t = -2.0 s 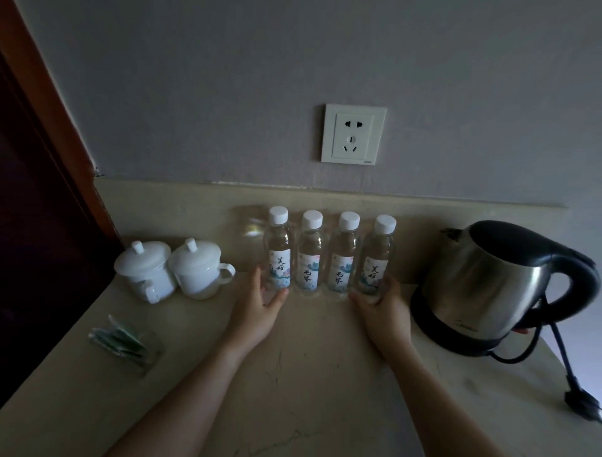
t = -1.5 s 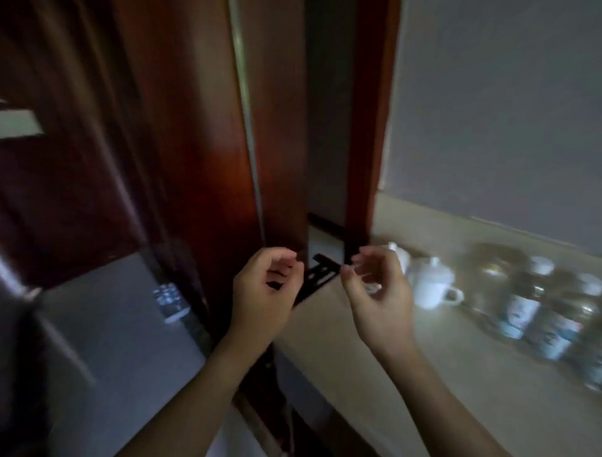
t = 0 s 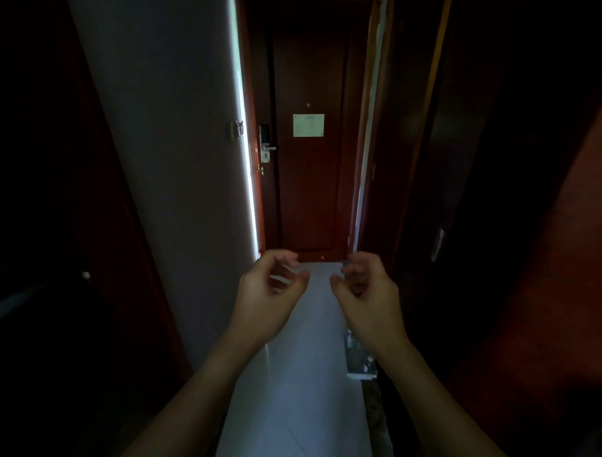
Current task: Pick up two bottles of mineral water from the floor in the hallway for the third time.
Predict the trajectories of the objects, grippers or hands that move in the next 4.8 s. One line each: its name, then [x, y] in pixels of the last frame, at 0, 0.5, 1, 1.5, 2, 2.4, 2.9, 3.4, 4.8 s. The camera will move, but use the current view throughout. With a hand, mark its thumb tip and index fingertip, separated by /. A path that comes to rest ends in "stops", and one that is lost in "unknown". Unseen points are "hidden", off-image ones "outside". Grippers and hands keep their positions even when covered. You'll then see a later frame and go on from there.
clear water bottle with white cap: hidden [351, 337] [351, 337] [351, 337] [351, 337] [351, 337] [350, 335] [363, 268] [402, 135]
clear water bottle with white cap: hidden [359, 342] [359, 342] [359, 342] [359, 342] [359, 342] [357, 341] [372, 272] [407, 139]
left hand: [303, 272]/[300, 261] [306, 206]/[304, 199] [320, 185]/[320, 180] [346, 201]/[346, 197] [356, 270]/[356, 271] [352, 331]/[354, 324] [351, 339]/[353, 333] [364, 271]/[365, 267] [408, 135]/[413, 128]
right hand: [331, 276]/[345, 255] [323, 207]/[332, 196] [333, 188]/[340, 182] [357, 204]/[363, 204] [368, 280]/[372, 280] [354, 330]/[365, 331] [351, 339]/[361, 339] [365, 273]/[373, 269] [402, 128]/[413, 124]

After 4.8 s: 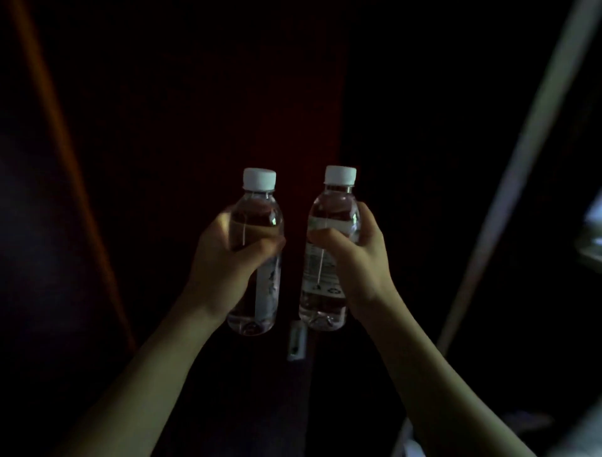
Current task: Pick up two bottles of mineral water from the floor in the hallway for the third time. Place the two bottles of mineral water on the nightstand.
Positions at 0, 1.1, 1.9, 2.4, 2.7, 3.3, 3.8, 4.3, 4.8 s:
clear water bottle with white cap: [255, 253] outside outside outside outside outside outside outside outside
clear water bottle with white cap: [330, 249] outside outside outside outside outside outside outside outside
left hand: [280, 242]/[271, 224] outside outside outside outside outside outside outside outside
right hand: [312, 235]/[320, 215] outside outside outside outside outside outside outside outside

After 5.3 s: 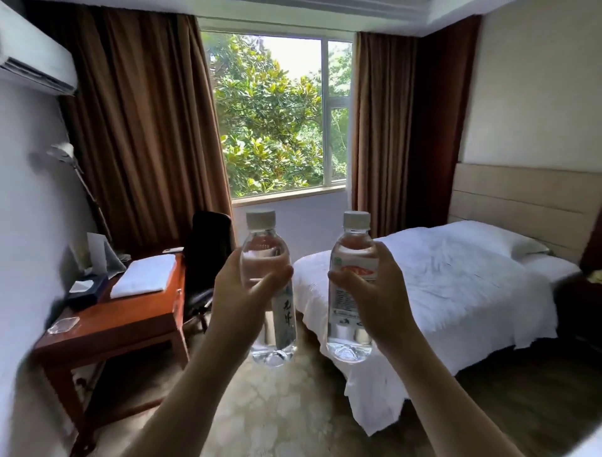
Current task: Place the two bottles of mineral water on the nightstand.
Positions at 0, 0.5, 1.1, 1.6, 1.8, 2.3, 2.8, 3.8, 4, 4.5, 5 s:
clear water bottle with white cap: [267, 288] [429, 230] [463, 214] [524, 191] [535, 183] [565, 165] outside outside outside outside outside
clear water bottle with white cap: [353, 286] [506, 256] [528, 233] [583, 208] [589, 198] outside outside outside outside outside outside
left hand: [291, 270]/[283, 251] [451, 225]/[451, 212] [480, 213]/[484, 200] [539, 192]/[540, 180] [549, 185]/[550, 175] [576, 164]/[578, 158] outside outside outside outside outside
right hand: [329, 272]/[341, 242] [490, 243]/[511, 225] [522, 220]/[554, 213] [575, 199]/[597, 192] [578, 191]/[601, 185] [601, 176]/outside outside outside outside outside outside

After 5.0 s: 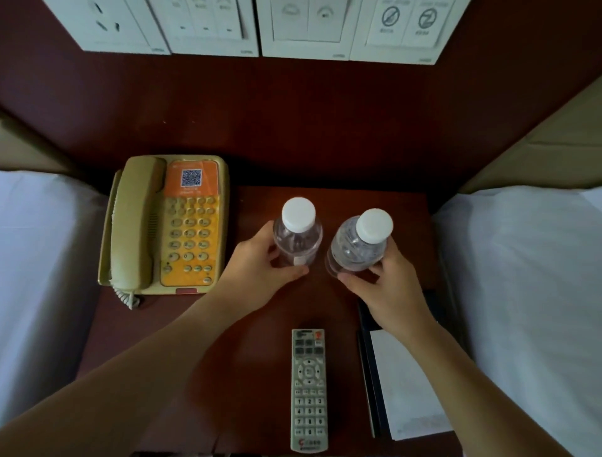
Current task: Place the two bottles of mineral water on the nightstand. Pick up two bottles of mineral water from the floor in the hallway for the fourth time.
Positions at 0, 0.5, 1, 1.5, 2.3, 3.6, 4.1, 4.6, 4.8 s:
clear water bottle with white cap: [297, 234] [297, 189] [302, 169] [302, 168] [306, 138] hidden hidden hidden hidden
clear water bottle with white cap: [357, 244] [354, 195] [351, 174] [348, 172] [355, 149] hidden hidden hidden hidden
left hand: [305, 274]/[297, 234] [300, 233]/[300, 194] [304, 217]/[309, 184] [306, 216]/[310, 182] [313, 116]/[285, 71] unknown
right hand: [339, 278]/[353, 230] [320, 226]/[358, 197] [317, 214]/[351, 179] [314, 211]/[346, 181] [349, 139]/[406, 86] unknown

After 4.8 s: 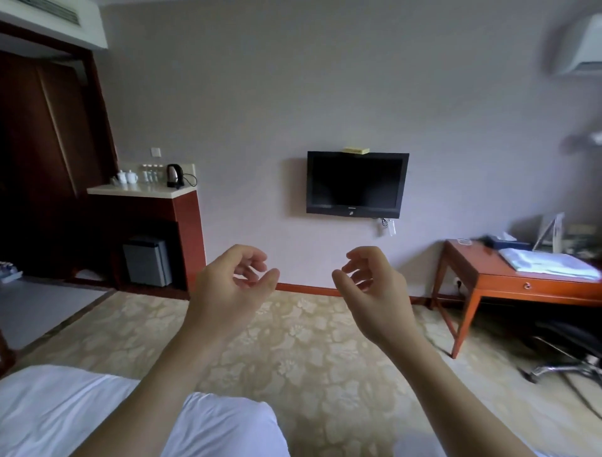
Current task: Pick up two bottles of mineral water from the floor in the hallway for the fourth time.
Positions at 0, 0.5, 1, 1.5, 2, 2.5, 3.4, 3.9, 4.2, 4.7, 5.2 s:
left hand: [274, 272]/[269, 261] [292, 205]/[290, 198] [311, 188]/[309, 186] [250, 183]/[249, 179] [190, 172]/[189, 170] [138, 170]/[136, 169] [58, 166]/[54, 164] [36, 163]/[34, 161] [16, 163]/[13, 160] outside outside
right hand: [336, 273]/[345, 260] [331, 207]/[338, 200] [337, 191]/[340, 186] [267, 178]/[268, 175] [204, 167]/[204, 164] [149, 167]/[149, 164] [70, 163]/[70, 160] [46, 162]/[46, 159] [26, 161]/[26, 158] outside outside

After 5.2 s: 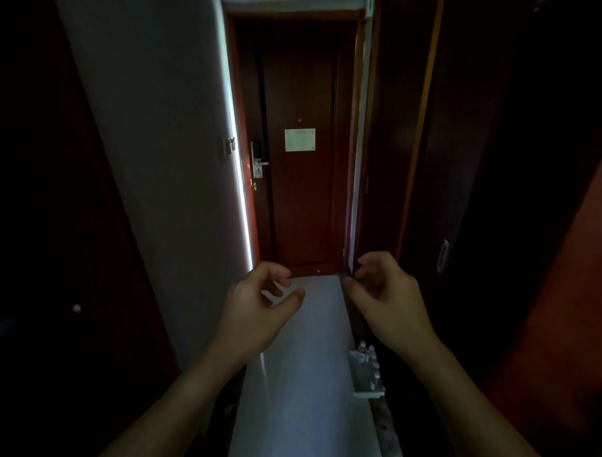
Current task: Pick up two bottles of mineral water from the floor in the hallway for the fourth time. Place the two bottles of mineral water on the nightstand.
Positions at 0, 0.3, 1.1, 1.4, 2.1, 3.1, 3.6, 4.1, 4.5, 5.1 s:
clear water bottle with white cap: [362, 352] [362, 352] [362, 352] [362, 352] [362, 352] [366, 309] [375, 186] [386, 145] [415, 157] [382, 222]
clear water bottle with white cap: [375, 382] [375, 382] [375, 382] [375, 382] [375, 382] [383, 325] [392, 190] [403, 151] [428, 167] [330, 273]
left hand: [301, 292]/[292, 282] [298, 228]/[291, 222] [335, 218]/[333, 213] [355, 241]/[354, 238] [361, 343]/[361, 336] [367, 313]/[369, 307] [380, 185]/[383, 179] [394, 136]/[397, 132] [422, 148]/[433, 148] [371, 202]/[396, 214]
right hand: [343, 281]/[354, 262] [323, 221]/[330, 208] [354, 214]/[359, 210] [374, 240]/[379, 238] [370, 359]/[382, 361] [376, 321]/[383, 324] [390, 187]/[396, 184] [401, 145]/[407, 141] [427, 157]/[441, 155] [345, 235]/[359, 248]

